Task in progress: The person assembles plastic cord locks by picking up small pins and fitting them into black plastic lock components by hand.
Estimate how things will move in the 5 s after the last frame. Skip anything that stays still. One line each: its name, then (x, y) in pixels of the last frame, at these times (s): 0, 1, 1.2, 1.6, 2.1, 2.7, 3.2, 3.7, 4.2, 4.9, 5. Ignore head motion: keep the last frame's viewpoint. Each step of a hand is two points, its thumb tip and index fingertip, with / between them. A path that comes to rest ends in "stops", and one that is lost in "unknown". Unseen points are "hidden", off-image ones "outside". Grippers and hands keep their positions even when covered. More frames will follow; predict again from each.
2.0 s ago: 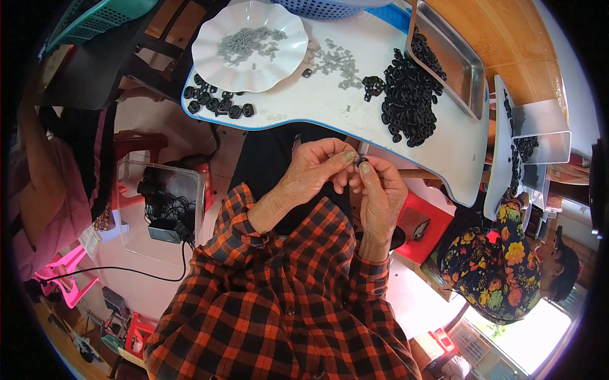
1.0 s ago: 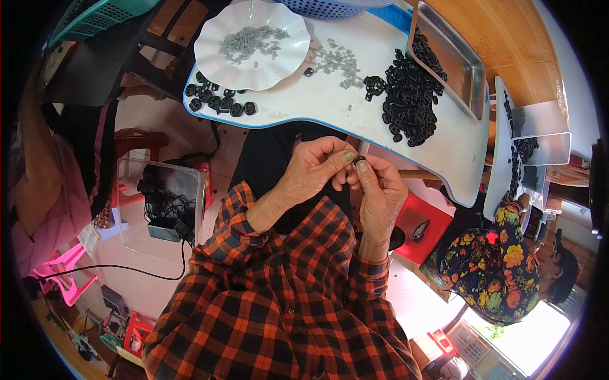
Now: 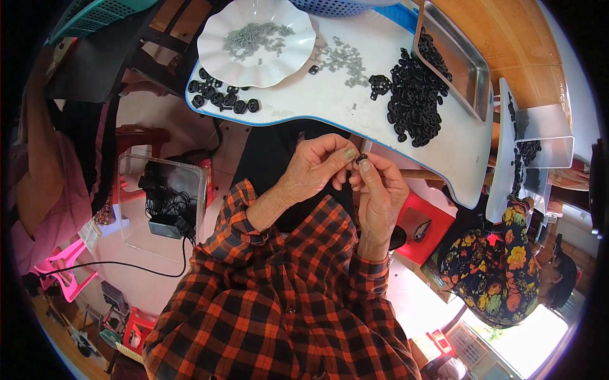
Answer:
left hand: (349, 151)/(356, 156) (350, 152)/(351, 161) (352, 155)/(352, 162) (352, 153)/(356, 159) (351, 149)/(354, 157) (352, 152)/(352, 159) (352, 156)/(350, 160) (351, 153)/(351, 159) (352, 156)/(349, 157) (364, 118)/(363, 114) (360, 115)/(359, 110)

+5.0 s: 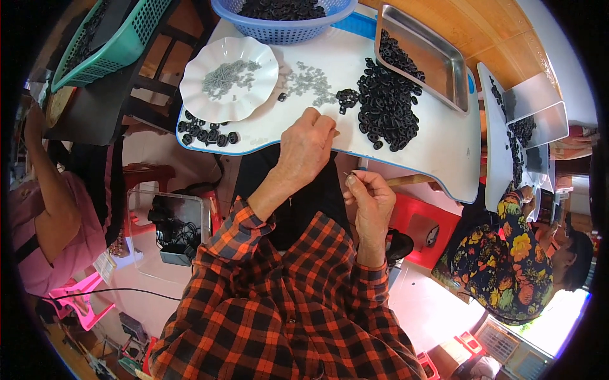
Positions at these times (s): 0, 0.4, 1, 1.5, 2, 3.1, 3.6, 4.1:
small black cord lock plunger: (350, 173) (356, 173) (371, 174) (377, 170) (364, 173) (355, 176) stops
black cord lock housing: hidden hidden (363, 132) (364, 176) (354, 174) (345, 175) (343, 170) (341, 170)
left hand: (331, 132)/(329, 127) (360, 124)/(359, 115) (368, 138)/(364, 126) (364, 184)/(363, 171) (352, 179)/(353, 169) (344, 183)/(349, 166) (341, 181)/(348, 161) (341, 180)/(346, 160)
right hand: (352, 177)/(352, 174) (357, 177)/(356, 174) (373, 178)/(373, 174) (378, 175)/(380, 171) (366, 178)/(365, 174) (359, 181)/(357, 177) stops

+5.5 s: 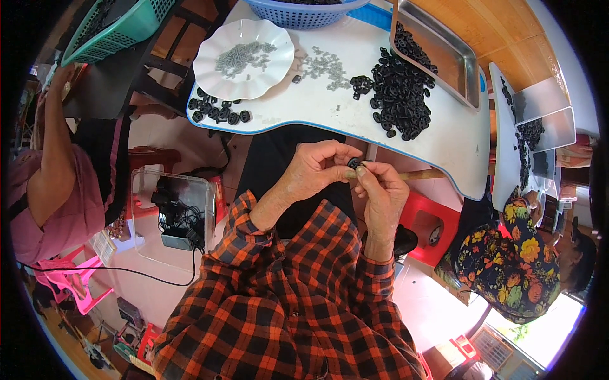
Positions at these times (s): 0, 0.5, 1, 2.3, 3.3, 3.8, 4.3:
black cord lock housing: (354, 163) (355, 163) (352, 165) (353, 166) (354, 169) (355, 176) (353, 165)
left hand: (351, 172)/(357, 154) (353, 172)/(358, 156) (349, 174)/(356, 158) (351, 177)/(357, 161) (350, 178)/(356, 165) (355, 183)/(360, 173) (350, 176)/(356, 161)
right hand: (363, 169)/(363, 166) (363, 168)/(362, 165) (362, 170)/(361, 166) (363, 171)/(359, 169) (360, 172)/(361, 172) (361, 179)/(363, 179) (361, 169)/(359, 171)

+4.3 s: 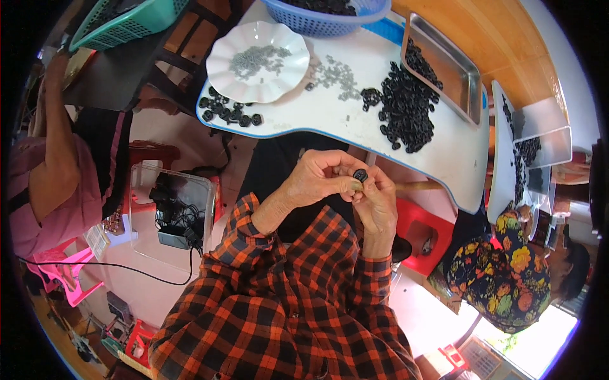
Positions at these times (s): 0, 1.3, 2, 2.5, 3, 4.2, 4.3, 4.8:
left hand: (357, 186)/(364, 172) (343, 113)/(346, 109) (337, 118)/(341, 112) (334, 126)/(342, 118) (346, 126)/(345, 125) (341, 124)/(347, 126) (341, 124)/(347, 126) (341, 130)/(345, 137)
right hand: (367, 180)/(365, 181) (349, 173)/(346, 173) (354, 165)/(352, 165) (350, 163)/(349, 163) (364, 131)/(358, 130) (356, 132)/(354, 133) (356, 132)/(354, 132) (350, 135)/(349, 135)

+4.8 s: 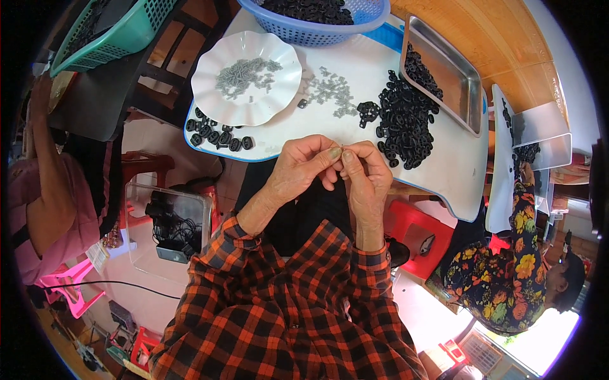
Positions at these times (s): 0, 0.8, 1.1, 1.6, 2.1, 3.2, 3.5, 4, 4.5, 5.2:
small silver spring pin: (343, 148) (338, 149) (333, 149) (341, 149) (330, 151) hidden hidden hidden hidden hidden
left hand: (337, 150)/(341, 156) (330, 149)/(327, 152) (329, 144)/(332, 157) (329, 151)/(336, 153) (328, 149)/(326, 157) (301, 151)/(309, 155) (315, 165)/(319, 168) (331, 177)/(336, 178) (332, 176)/(337, 179) unknown
right hand: (347, 155)/(345, 154) (340, 154)/(339, 154) (335, 156)/(341, 155) (346, 156)/(342, 158) (332, 159)/(338, 158) (339, 147)/(340, 144) (346, 157)/(348, 151) (343, 177)/(340, 175) (377, 157)/(378, 150) (366, 129)/(371, 129)

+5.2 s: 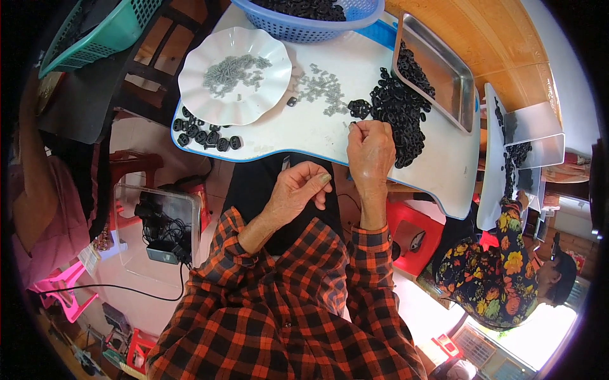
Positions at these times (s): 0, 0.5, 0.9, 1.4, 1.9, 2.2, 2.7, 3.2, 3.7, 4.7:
small black cord lock plunger: hidden (349, 141) (347, 147) (342, 155) (327, 174) (327, 173) (326, 173) (326, 175) (322, 175) (355, 176)
right hand: (358, 127)/(362, 127) (354, 149)/(356, 138) (352, 155)/(355, 146) (345, 161)/(346, 158) (332, 176)/(332, 171) (333, 177)/(333, 170) (331, 178)/(331, 172) (329, 180)/(331, 174) (323, 180)/(326, 178) (356, 182)/(360, 172)

